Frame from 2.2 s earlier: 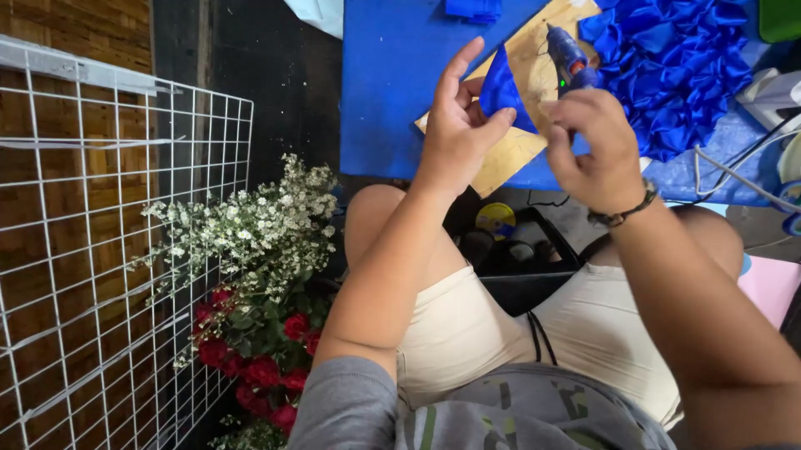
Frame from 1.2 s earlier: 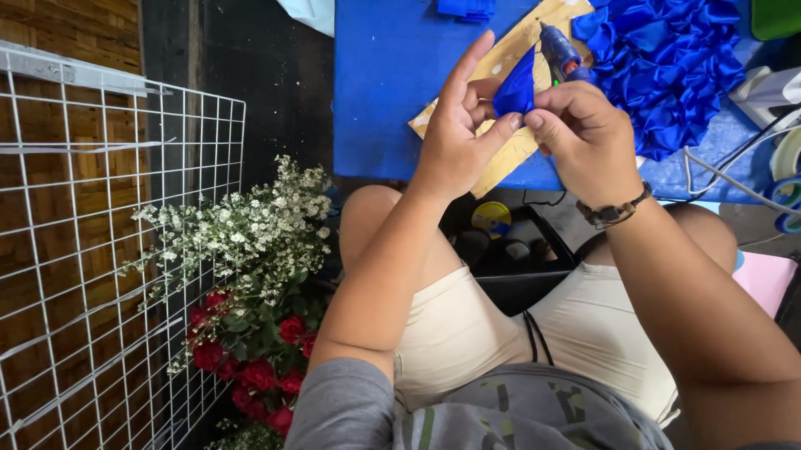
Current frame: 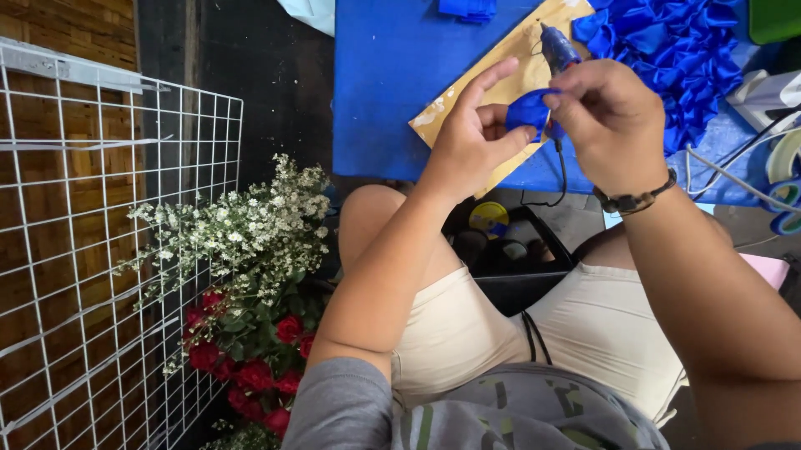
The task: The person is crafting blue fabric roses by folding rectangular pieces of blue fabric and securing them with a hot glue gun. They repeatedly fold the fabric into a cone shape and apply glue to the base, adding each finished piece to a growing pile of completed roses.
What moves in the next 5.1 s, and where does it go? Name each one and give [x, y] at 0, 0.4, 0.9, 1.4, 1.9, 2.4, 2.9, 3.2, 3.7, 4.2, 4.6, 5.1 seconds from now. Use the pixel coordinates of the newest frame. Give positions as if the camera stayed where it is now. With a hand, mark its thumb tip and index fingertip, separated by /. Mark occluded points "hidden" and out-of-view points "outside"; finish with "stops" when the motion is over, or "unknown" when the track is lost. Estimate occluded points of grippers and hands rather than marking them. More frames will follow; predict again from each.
blue satin fabric piece: [528, 112] [523, 113] [517, 111] [540, 108] [539, 107] [539, 105] [540, 104] [539, 103] [524, 155] hidden hidden hidden
left hand: [533, 134]/[517, 63] [531, 127]/[515, 64] [520, 125]/[501, 60] [533, 133]/[519, 71] [530, 128]/[514, 71] [528, 127]/[513, 71] [518, 116]/[505, 67] [516, 112]/[501, 67] [508, 100]/[499, 67] [517, 99]/[514, 69] [498, 73]/[502, 53] [450, 21]/[453, 12]
right hand: [551, 94]/[560, 90] [549, 108]/[542, 109] [594, 103]/[571, 96] [562, 102]/[557, 111] [581, 88]/[549, 88] [568, 94]/[549, 113] [567, 105]/[558, 114] [555, 123]/[552, 107] [543, 164]/[548, 174] [595, 191]/[601, 196] [585, 179]/[580, 186] [594, 131]/[593, 112]

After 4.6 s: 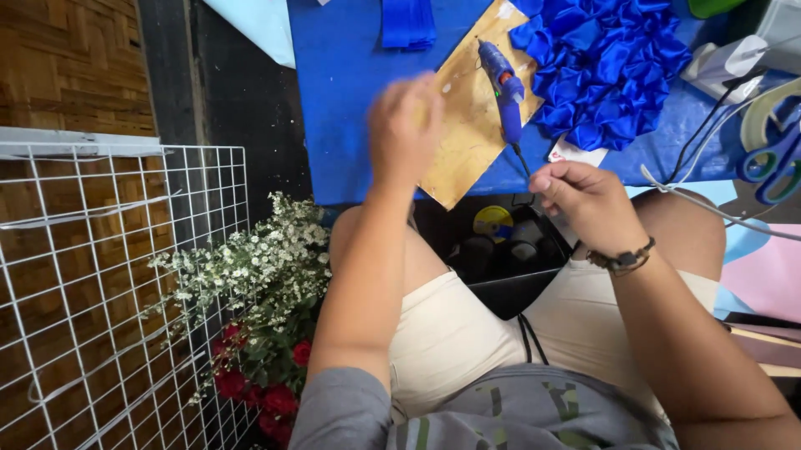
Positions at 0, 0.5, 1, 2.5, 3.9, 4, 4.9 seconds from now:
blue hot glue gun: [503, 81] [503, 81] [501, 78] [488, 116] [512, 86] [506, 83] [501, 96]
blue satin fabric piece: hidden hidden [441, 129] [444, 132] [442, 131] [446, 134] [441, 157]
left hand: [435, 97]/[434, 78] [394, 55]/[393, 48] [465, 167]/[449, 149] [444, 161]/[441, 133] [421, 120]/[409, 95] [426, 121]/[421, 112] [445, 143]/[447, 134]
right hand: [539, 179]/[536, 186] [538, 133]/[536, 116] [482, 114]/[505, 102] [482, 136]/[506, 132] [502, 112]/[524, 136] [496, 111]/[515, 124] [461, 152]/[453, 141]

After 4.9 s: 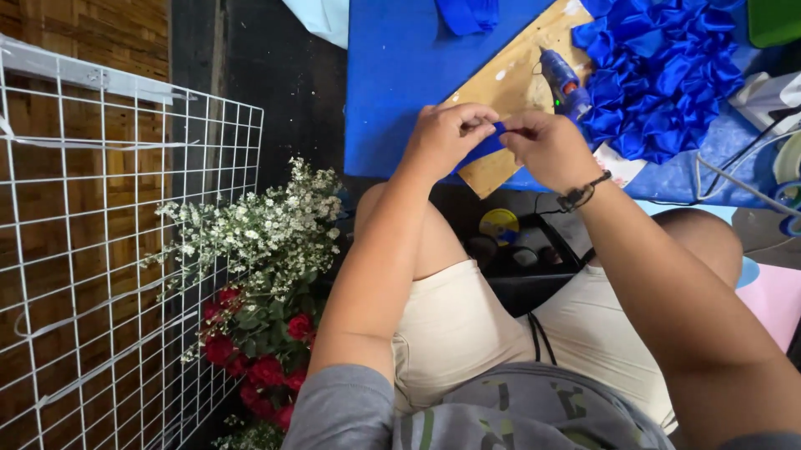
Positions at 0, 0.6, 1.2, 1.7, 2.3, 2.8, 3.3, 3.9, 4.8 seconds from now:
blue satin fabric piece: [486, 143] [482, 148] [486, 146] [494, 148] [487, 134] [489, 123] stops
left hand: [493, 128]/[498, 119] [476, 137]/[487, 138] [471, 133]/[491, 135] [476, 141]/[495, 144] [488, 119]/[481, 98] [485, 125]/[467, 88] [485, 126]/[469, 85] [497, 134]/[477, 85] [493, 133]/[473, 83]
right hand: [506, 141]/[499, 129] [512, 153]/[501, 144] [504, 154]/[503, 150] [539, 147]/[519, 124] [521, 172]/[515, 153] [512, 150]/[514, 149] [510, 136]/[513, 131] [508, 134]/[512, 142] [508, 146]/[507, 137]

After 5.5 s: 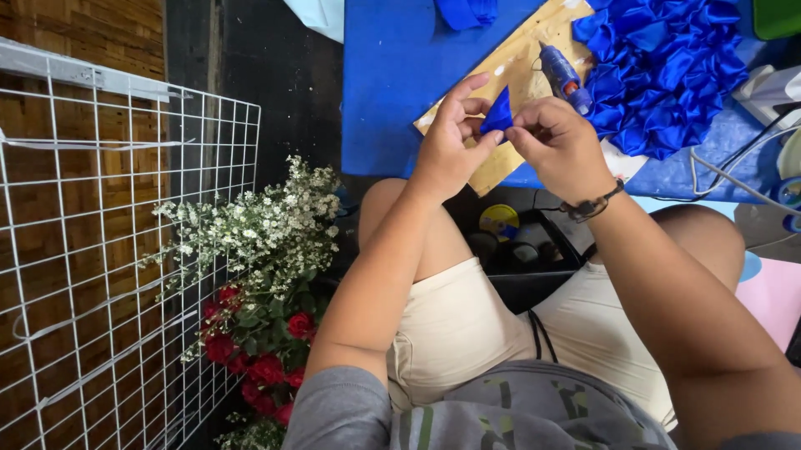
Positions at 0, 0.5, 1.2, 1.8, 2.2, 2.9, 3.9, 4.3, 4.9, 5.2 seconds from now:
blue satin fabric piece: [498, 115] [501, 121] [500, 123] [497, 119] [508, 132] [511, 122] [510, 120] [511, 121] [520, 119] [520, 120]
left hand: [502, 136]/[490, 80] [500, 141]/[494, 97] [509, 139]/[503, 139] [510, 132]/[499, 144] [510, 146]/[511, 147] [507, 138]/[503, 150] [505, 135]/[502, 146] [505, 135]/[503, 146] [511, 137]/[506, 135] [510, 138]/[504, 142]
right hand: [511, 131]/[516, 131] [524, 116]/[521, 91] [531, 114]/[518, 116] [522, 114]/[520, 118] [527, 142]/[521, 135] [528, 121]/[520, 130] [538, 116]/[529, 110] [521, 122]/[521, 132] [532, 126]/[529, 135] [530, 127]/[523, 142]

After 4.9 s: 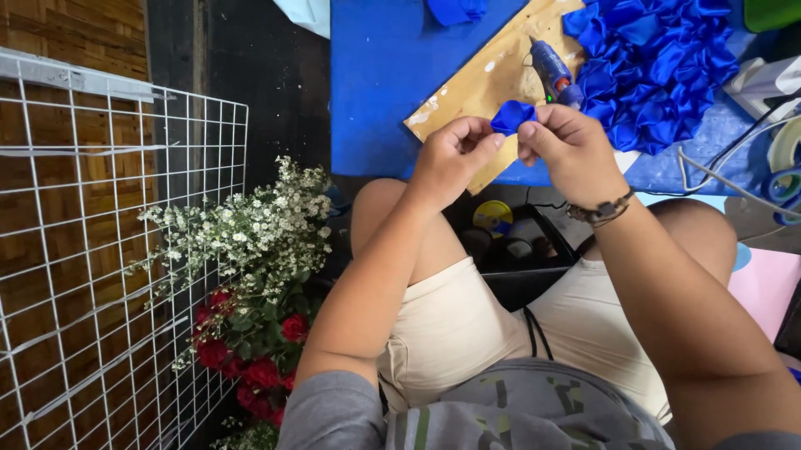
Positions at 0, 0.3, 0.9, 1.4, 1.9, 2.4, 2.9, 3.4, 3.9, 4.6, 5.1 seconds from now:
blue hot glue gun: [556, 75] [556, 75] [556, 75] [556, 75] [560, 81] [551, 79] [572, 95] [548, 118] [539, 114] [541, 118] [543, 132]
blue satin fabric piece: [512, 117] [512, 119] [532, 178] hidden hidden hidden hidden hidden hidden hidden hidden
blue satin fabric piece: [446, 13] [446, 13] [446, 13] [446, 13] outside [470, 57] [496, 132] [493, 124] stops
left hand: [503, 136]/[497, 134] [502, 137]/[496, 141] [467, 107]/[472, 108] [468, 100]/[469, 96] [442, 31]/outside [451, 97]/[453, 93] [503, 170]/[495, 149] [489, 151]/[484, 115] stops
right hand: [524, 125]/[521, 134] [522, 126]/[515, 141] [554, 184]/[548, 176] [642, 143]/[645, 126] [547, 129]/[570, 92] [534, 118]/[553, 103] [555, 126]/[569, 122] [537, 146]/[553, 137] [520, 137]/[548, 139] [523, 144]/[552, 144] [529, 157]/[556, 153]

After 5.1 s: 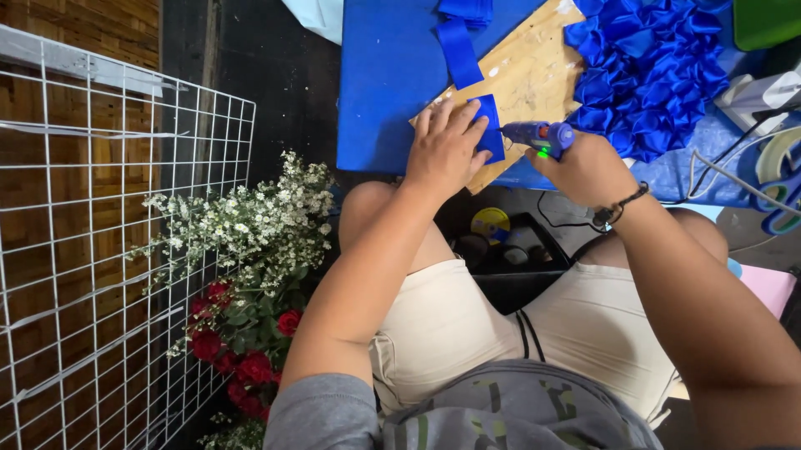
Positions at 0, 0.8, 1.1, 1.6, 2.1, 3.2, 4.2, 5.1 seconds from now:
blue hot glue gun: [539, 135] [592, 106] [570, 72] [560, 73] stops
blue satin fabric piece: [489, 127] [491, 125] [489, 126] [488, 143] [483, 139] [481, 146] [492, 144] [488, 123]
left hand: [486, 153]/[484, 119] [488, 134]/[490, 112] [473, 113]/[469, 98] [490, 118]/[493, 115] [490, 119]/[494, 111] [467, 137]/[487, 140] [475, 137]/[499, 140] [482, 117]/[472, 85]
right hand: [525, 159]/[551, 157] [576, 134]/[580, 132] [547, 98]/[553, 126] [562, 96]/[619, 28] [511, 129]/[505, 121] [522, 147]/[503, 140] [524, 154]/[510, 142] [517, 173]/[512, 151]

